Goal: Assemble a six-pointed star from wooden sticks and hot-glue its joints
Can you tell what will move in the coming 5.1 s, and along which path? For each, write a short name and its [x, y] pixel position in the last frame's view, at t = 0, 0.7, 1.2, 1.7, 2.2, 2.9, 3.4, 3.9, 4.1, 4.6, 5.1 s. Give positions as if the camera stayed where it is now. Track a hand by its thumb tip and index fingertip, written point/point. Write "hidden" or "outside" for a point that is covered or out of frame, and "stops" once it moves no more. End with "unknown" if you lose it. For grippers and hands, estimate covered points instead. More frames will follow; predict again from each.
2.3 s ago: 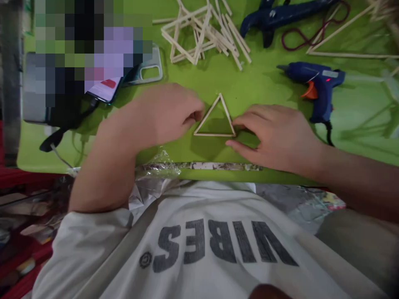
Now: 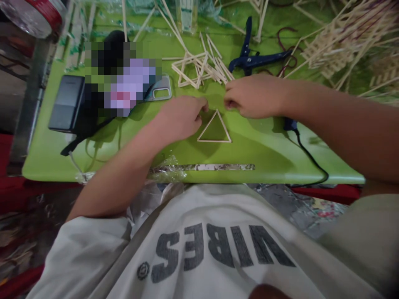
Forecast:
right hand: [231, 104]/[231, 107] [233, 132]/[230, 117] [230, 133]/[228, 121] [235, 123]/[226, 118] [233, 111]/[229, 113] [236, 111]/[228, 111] [233, 105]/[231, 111] [235, 102]/[236, 108] [233, 101]/[236, 108] [229, 103]/[232, 105] [230, 101]/[236, 104]

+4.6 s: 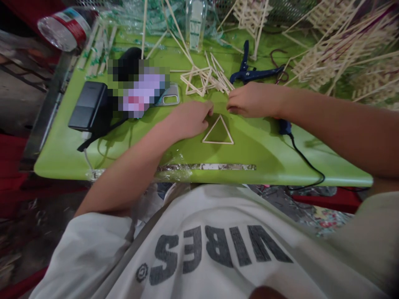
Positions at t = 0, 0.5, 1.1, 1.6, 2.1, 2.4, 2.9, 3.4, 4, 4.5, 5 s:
right hand: [230, 110]/[233, 112] [231, 108]/[236, 111] [230, 108]/[235, 113] [229, 108]/[233, 112] [229, 108]/[234, 112] [229, 109]/[234, 113] [228, 109]/[232, 113] [228, 107]/[233, 112] [228, 109]/[232, 113] [243, 108]/[246, 112] [248, 118]/[253, 124]

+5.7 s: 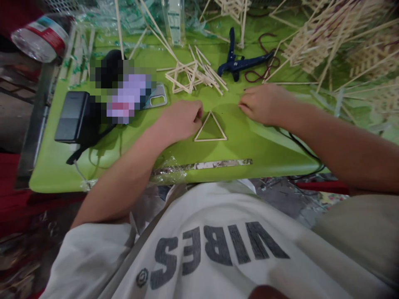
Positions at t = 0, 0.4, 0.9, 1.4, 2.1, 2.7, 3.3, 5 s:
left hand: [193, 122]/[199, 120] [193, 121]/[199, 120] [193, 121]/[199, 120] [194, 122]/[199, 121] [194, 118]/[198, 120] [203, 126]/[202, 122] [208, 127]/[206, 123] unknown
right hand: [242, 106]/[245, 109] [240, 108]/[243, 111] [239, 106]/[242, 111] [239, 108]/[240, 113] [219, 136]/[219, 140] [221, 131]/[219, 134] [211, 124]/[227, 132] [220, 128]/[224, 132]

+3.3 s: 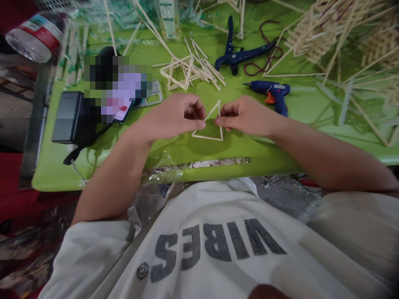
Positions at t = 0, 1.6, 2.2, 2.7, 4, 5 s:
right hand: [207, 122]/[225, 130] [218, 125]/[222, 129] [214, 126]/[222, 128] [215, 123]/[222, 128] [214, 120]/[222, 124] [212, 127]/[218, 128]

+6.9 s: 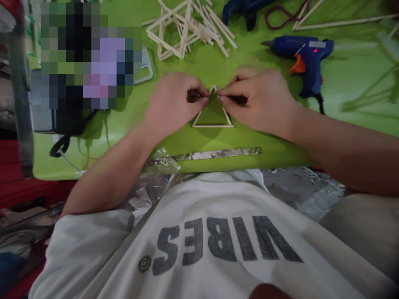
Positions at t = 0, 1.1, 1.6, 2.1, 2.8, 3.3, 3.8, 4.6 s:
left hand: [207, 100]/[209, 101] [210, 126]/[205, 128] [210, 128]/[205, 127] [210, 127]/[206, 127] [213, 118]/[210, 118] unknown
right hand: [221, 99]/[213, 106] [222, 102]/[219, 105] [224, 104]/[220, 100] [224, 102]/[220, 99] [230, 92]/[219, 92] [224, 123]/[222, 125] [221, 123]/[221, 130] [221, 122]/[219, 126]

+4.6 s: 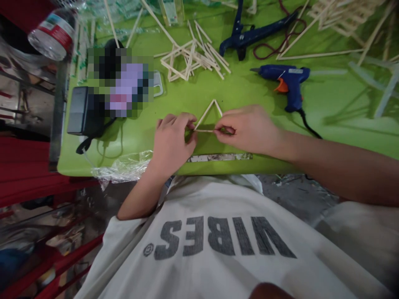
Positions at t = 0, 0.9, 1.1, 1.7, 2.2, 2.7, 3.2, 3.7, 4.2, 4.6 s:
small wooden stick triangle: [213, 120] [212, 120] [212, 121] [213, 121] [214, 123] [218, 118] [216, 111] [219, 88] [211, 68] [217, 69]
left hand: [191, 133]/[195, 124] [192, 132]/[191, 121] [191, 134]/[192, 123] [197, 141]/[196, 133] [199, 140]/[192, 143] [208, 130]/[217, 134] [222, 128]/[228, 123] [223, 111]/[229, 104] [216, 90]/[225, 87] [231, 94]/[234, 85]
right hand: [218, 130]/[216, 134] [219, 130]/[220, 135] [214, 133]/[216, 131] [205, 134]/[206, 140] [206, 136]/[217, 142] [205, 146]/[210, 149] [212, 144]/[215, 146] [216, 131]/[216, 130] [220, 131]/[221, 124] [210, 118]/[219, 128]

